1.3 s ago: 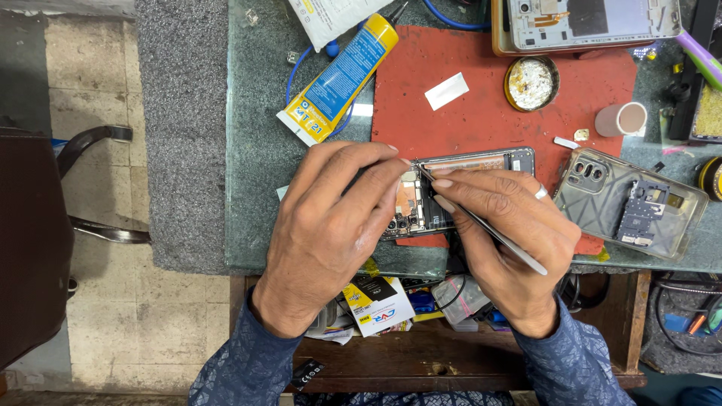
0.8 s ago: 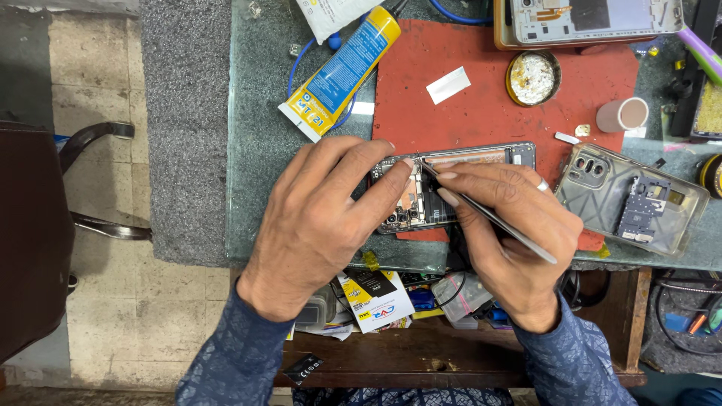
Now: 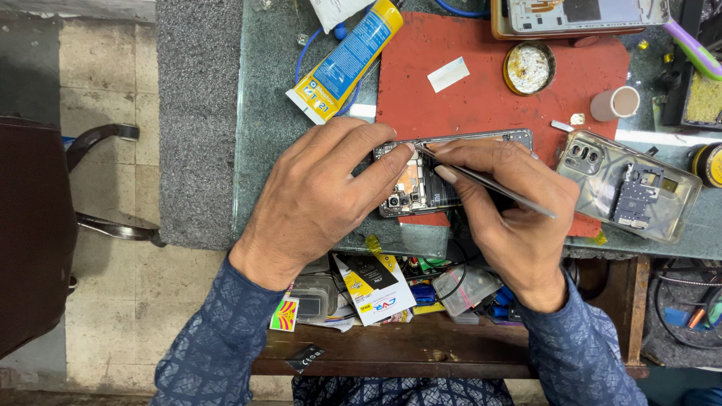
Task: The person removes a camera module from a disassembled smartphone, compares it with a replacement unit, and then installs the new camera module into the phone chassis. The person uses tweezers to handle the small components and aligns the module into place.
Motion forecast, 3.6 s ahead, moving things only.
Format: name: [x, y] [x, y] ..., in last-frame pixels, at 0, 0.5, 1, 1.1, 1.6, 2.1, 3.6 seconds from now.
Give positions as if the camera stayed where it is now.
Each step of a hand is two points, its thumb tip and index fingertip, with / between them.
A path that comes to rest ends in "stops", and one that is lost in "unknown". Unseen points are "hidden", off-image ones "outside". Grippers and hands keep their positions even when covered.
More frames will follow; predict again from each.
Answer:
left hand: [399, 174]/[404, 147] [381, 176]/[400, 155] [385, 168]/[403, 150] [387, 169]/[402, 151] [386, 176]/[400, 160] [383, 178]/[395, 166] [382, 193]/[377, 192]
right hand: [452, 171]/[448, 154] [458, 177]/[453, 162] [462, 175]/[454, 160] [461, 176]/[454, 161] [463, 181]/[455, 167] [460, 183]/[451, 168] [453, 182]/[447, 173]

